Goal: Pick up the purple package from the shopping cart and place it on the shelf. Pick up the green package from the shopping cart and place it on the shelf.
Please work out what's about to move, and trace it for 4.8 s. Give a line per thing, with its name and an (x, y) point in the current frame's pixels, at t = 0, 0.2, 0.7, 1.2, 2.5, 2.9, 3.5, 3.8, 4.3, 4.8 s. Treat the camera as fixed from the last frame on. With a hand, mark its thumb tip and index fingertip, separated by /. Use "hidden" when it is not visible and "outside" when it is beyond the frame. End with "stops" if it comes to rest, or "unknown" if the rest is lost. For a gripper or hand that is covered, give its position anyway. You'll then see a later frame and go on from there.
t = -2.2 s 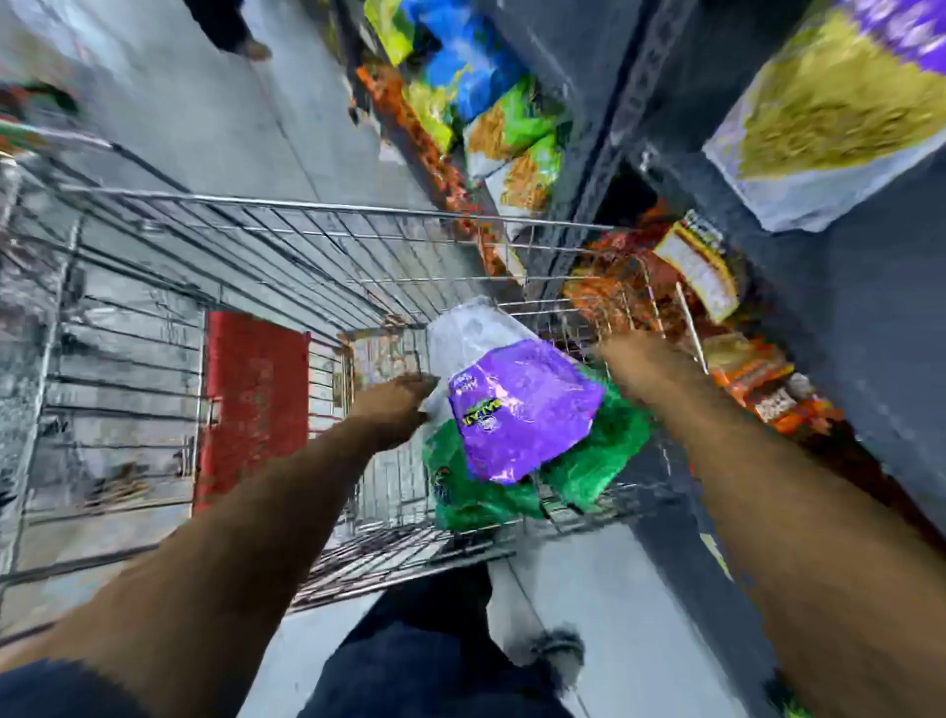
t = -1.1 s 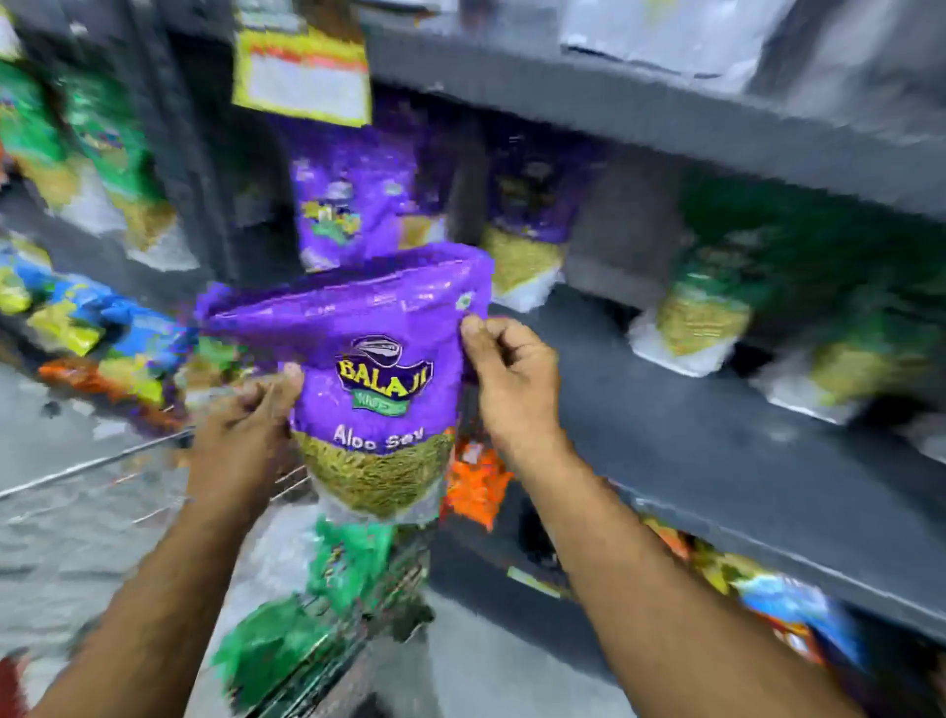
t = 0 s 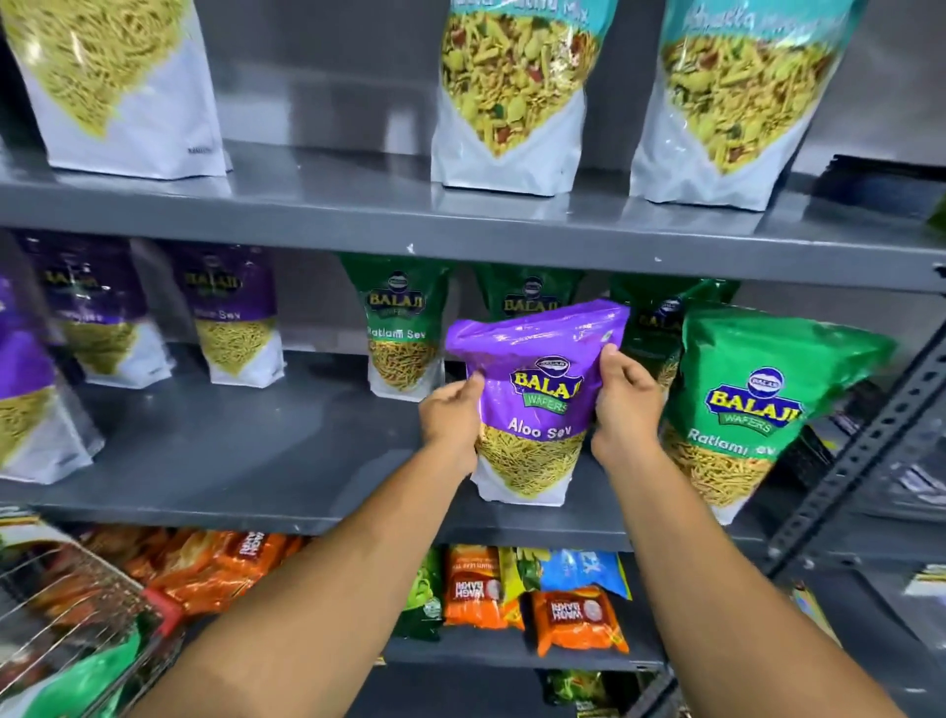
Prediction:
purple Balaji Aloo Sev package: (535, 406) (434, 394) (192, 393) (196, 389) (206, 388) stops
green Balaji Ratlami Sev package: outside outside outside outside outside outside outside outside (178, 433) (519, 403)
left hand: (483, 376)/(482, 387) (383, 370)/(383, 380) (133, 360)/(140, 366) (206, 467)/(168, 406) outside outside outside outside (137, 439)/(159, 472) (476, 383)/(477, 398)
right hand: (602, 346)/(593, 350) (496, 329)/(485, 335) (242, 336)/(223, 351) (217, 292)/(213, 301) (73, 624)/(74, 609) (90, 682)/(108, 677) outside outside/(4, 473) (300, 414)/(272, 418) (577, 409)/(562, 400)

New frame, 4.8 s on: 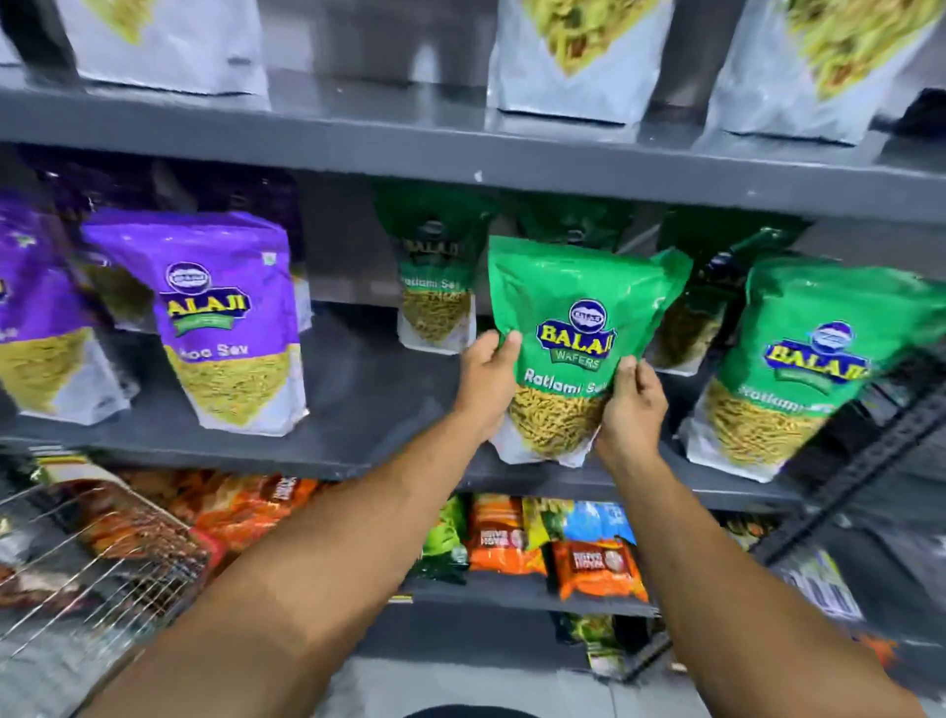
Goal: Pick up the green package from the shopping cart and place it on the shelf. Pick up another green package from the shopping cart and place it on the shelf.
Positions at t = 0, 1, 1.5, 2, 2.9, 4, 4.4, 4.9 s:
green Balaji Ratlami Sev package: (569, 352) (496, 318) stops
green Balaji Ratlami Sev package: outside outside outside outside (34, 498) (403, 348) stops
left hand: (521, 332)/(520, 348) (214, 459)/(219, 437) outside outside outside (407, 433)/(388, 370) stops
right hand: (624, 361)/(608, 352) (376, 471)/(379, 451) (27, 668)/(41, 660) outside (83, 402)/(123, 422) (419, 262)/(419, 257) (429, 270)/(433, 269) (371, 255)/(380, 248)

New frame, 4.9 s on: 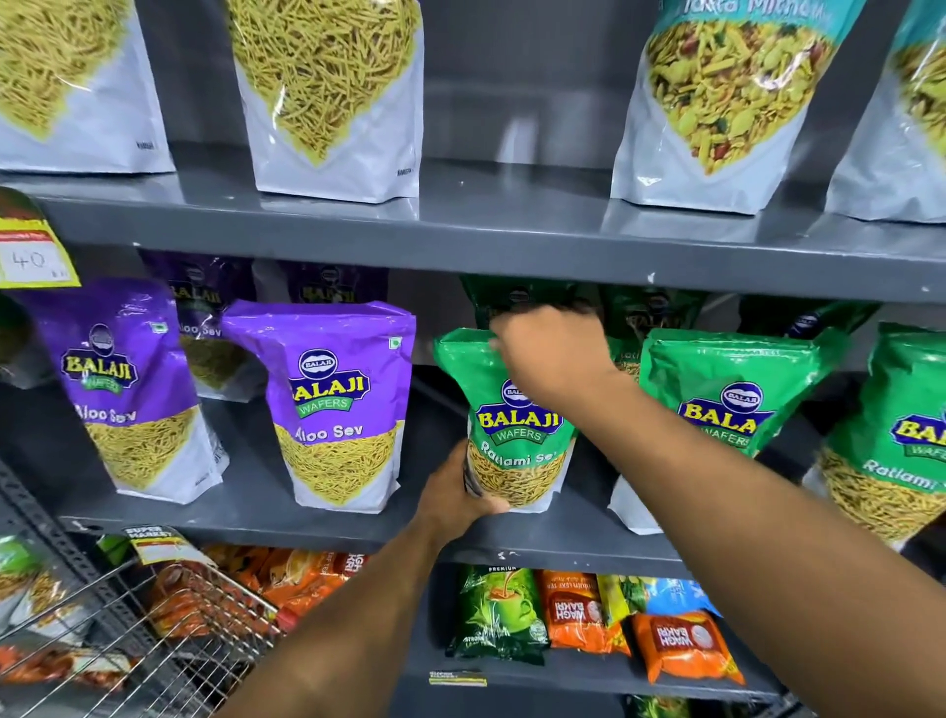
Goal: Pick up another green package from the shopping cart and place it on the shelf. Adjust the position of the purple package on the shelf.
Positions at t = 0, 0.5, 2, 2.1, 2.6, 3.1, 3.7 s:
purple Balaji Aloo Sev package: (333, 403) (333, 403) (333, 403) (333, 403) (333, 403) (332, 401) (279, 391)
green Balaji Ratlami Sev package: (717, 417) (717, 417) (713, 431) (714, 440) (714, 440) (714, 440) hidden
green Balaji Ratlami Sev package: (517, 423) (525, 413) (520, 417) (520, 417) (544, 414) (531, 390) (531, 390)
left hand: (507, 512)/(491, 453) (514, 506)/(487, 453) (701, 535)/(650, 476) (647, 538)/(621, 504) (494, 491)/(501, 455) (277, 470)/(283, 451) (333, 511)/(300, 445)
right hand: (501, 340)/(507, 333) (556, 494)/(591, 445) (832, 413)/(885, 391) (756, 484)/(780, 451) (552, 500)/(570, 455) (354, 495)/(385, 443) (274, 292)/(308, 287)

